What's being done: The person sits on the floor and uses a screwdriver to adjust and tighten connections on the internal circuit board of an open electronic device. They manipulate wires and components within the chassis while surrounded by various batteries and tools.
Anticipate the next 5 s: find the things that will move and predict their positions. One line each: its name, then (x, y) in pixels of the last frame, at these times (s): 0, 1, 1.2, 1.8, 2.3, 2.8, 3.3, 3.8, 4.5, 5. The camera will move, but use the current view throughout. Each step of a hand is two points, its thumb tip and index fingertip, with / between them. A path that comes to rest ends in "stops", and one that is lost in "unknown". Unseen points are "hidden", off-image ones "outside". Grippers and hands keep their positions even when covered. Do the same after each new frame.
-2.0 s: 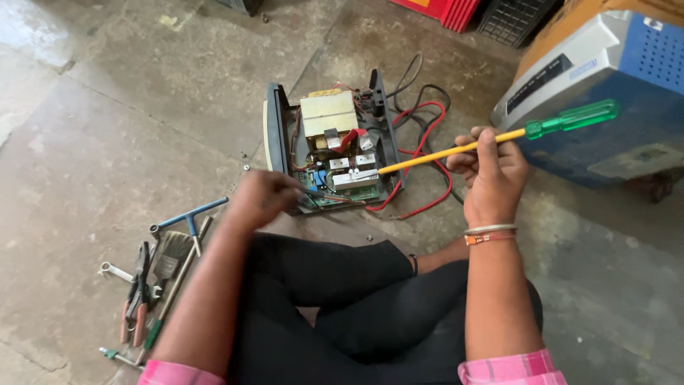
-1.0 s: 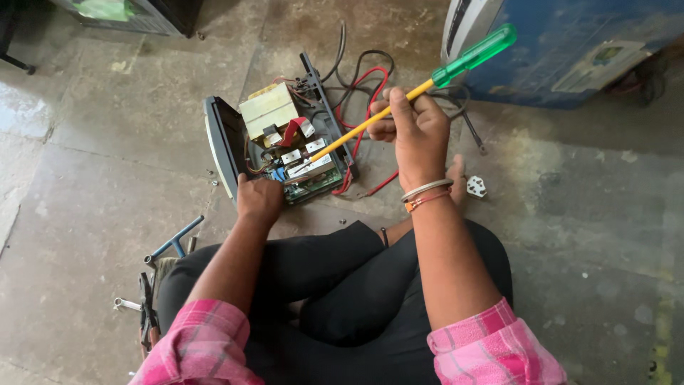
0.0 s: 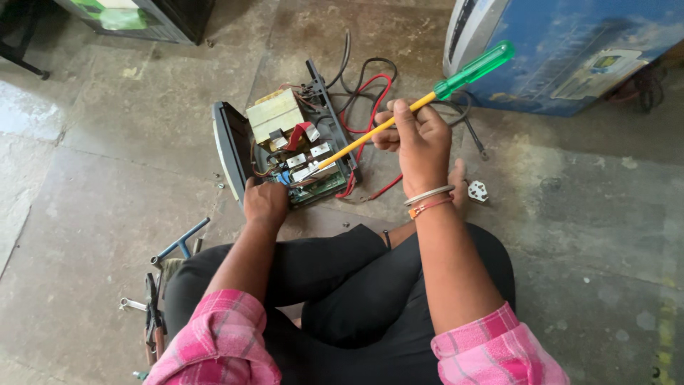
green-handled screwdriver with yellow shaft: (410, 108) (412, 110) (413, 109) (411, 110) (408, 111) (413, 107) (412, 109) (411, 111) (401, 120) (343, 151)

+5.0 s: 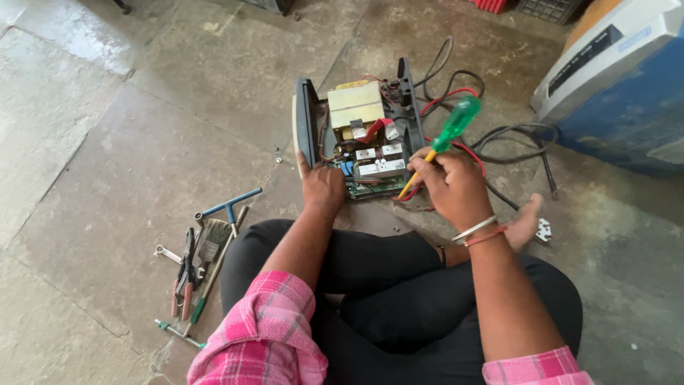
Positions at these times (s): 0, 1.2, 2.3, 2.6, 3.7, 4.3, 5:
green-handled screwdriver with yellow shaft: (436, 150) (447, 133) (443, 137) stops
right hand: (417, 162)/(415, 161) (431, 140)/(430, 141) (427, 143)/(425, 145) stops

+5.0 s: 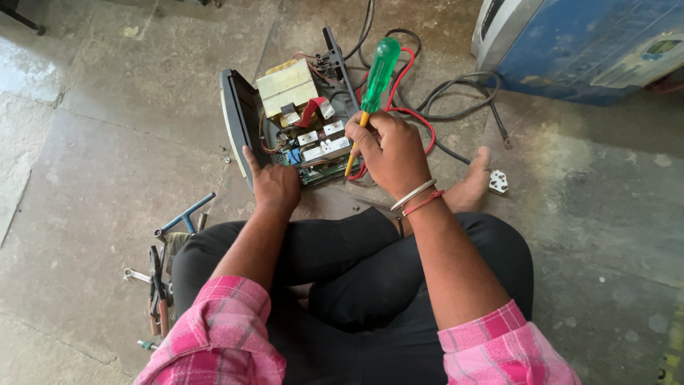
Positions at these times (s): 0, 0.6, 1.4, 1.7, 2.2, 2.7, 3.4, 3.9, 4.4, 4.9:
green-handled screwdriver with yellow shaft: (366, 115) (366, 118) (312, 145) (296, 156) (302, 165) (301, 165) (301, 172) (290, 165) (273, 170) (279, 177)
left hand: (287, 177)/(286, 185) (289, 174)/(290, 185) (313, 194)/(311, 183) (311, 187)/(307, 174) (313, 185)/(312, 176) (315, 189)/(312, 176) (308, 191)/(307, 180) (319, 186)/(316, 180) (313, 183)/(319, 159) (323, 184)/(323, 178)
right hand: (349, 126)/(350, 129) (349, 128)/(350, 131) (297, 159)/(298, 156) (280, 169)/(281, 168) (284, 176)/(285, 175) (281, 178)/(284, 175) (284, 186)/(286, 181) (275, 177)/(280, 168) (260, 186)/(263, 177) (261, 191)/(265, 182)

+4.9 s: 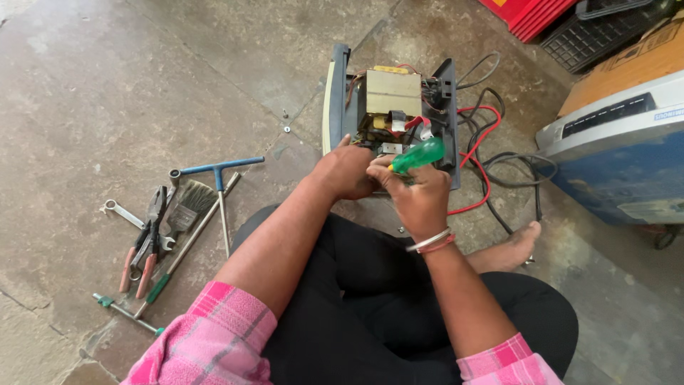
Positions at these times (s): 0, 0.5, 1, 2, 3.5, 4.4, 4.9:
green-handled screwdriver with yellow shaft: (398, 166) (399, 155) (404, 164) (405, 157) (419, 87) (405, 90) (405, 91)
left hand: (377, 184)/(374, 178) (375, 181)/(373, 178) (377, 184)/(372, 182) (387, 183)/(379, 178) (380, 119)/(381, 113) (376, 122)/(370, 122) (374, 119)/(373, 113)
right hand: (371, 169)/(376, 162) (385, 162)/(385, 149) (381, 165)/(385, 155) (408, 156)/(410, 130) (415, 88)/(420, 38) (396, 88)/(402, 45) (404, 55)/(413, 30)

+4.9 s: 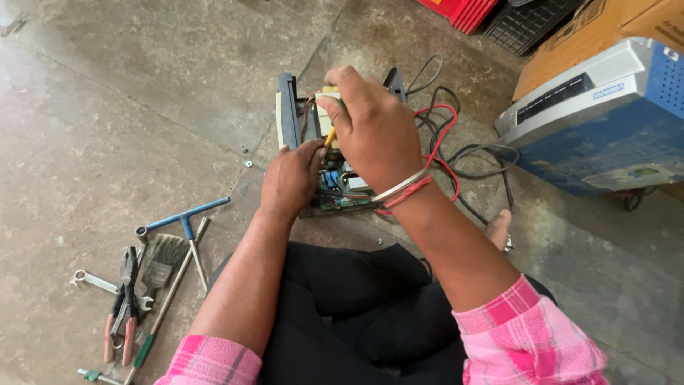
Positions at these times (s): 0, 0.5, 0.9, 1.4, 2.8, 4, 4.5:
green-handled screwdriver with yellow shaft: (332, 133) (328, 138) hidden hidden (331, 170) hidden hidden
left hand: (323, 151)/(323, 144) (351, 129)/(336, 102) (364, 82)/(345, 65) (352, 71)/(342, 60) (338, 186)/(343, 176) (380, 186)/(367, 153) (373, 175)/(357, 140)
right hand: (323, 98)/(325, 74) (326, 79)/(327, 64) (277, 65)/(290, 13) (285, 40)/outside (339, 136)/(298, 96) (257, 136)/(302, 114) (278, 138)/(314, 102)

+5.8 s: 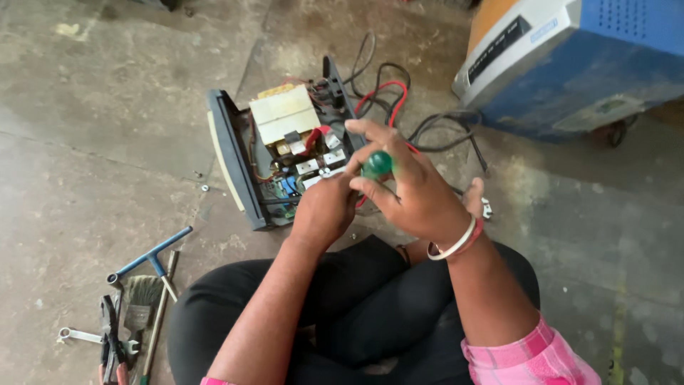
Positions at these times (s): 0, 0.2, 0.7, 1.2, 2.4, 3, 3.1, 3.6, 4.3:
green-handled screwdriver with yellow shaft: (372, 169) (378, 162) (380, 158) (384, 159) (391, 167) (387, 159) (378, 152) (377, 157) (377, 160)
left hand: (358, 191)/(355, 188) (364, 188)/(360, 184) (367, 190)/(364, 186) (366, 191)/(365, 185) (370, 191)/(360, 184) (368, 190)/(363, 188) (368, 187)/(366, 179) (364, 189)/(357, 184) (364, 192)/(353, 193)
right hand: (354, 185)/(357, 127) (363, 174)/(367, 119) (364, 170)/(375, 118) (367, 169)/(383, 115) (358, 172)/(373, 140) (359, 169)/(365, 148) (363, 166)/(367, 145) (357, 170)/(370, 152) (358, 166)/(363, 146)

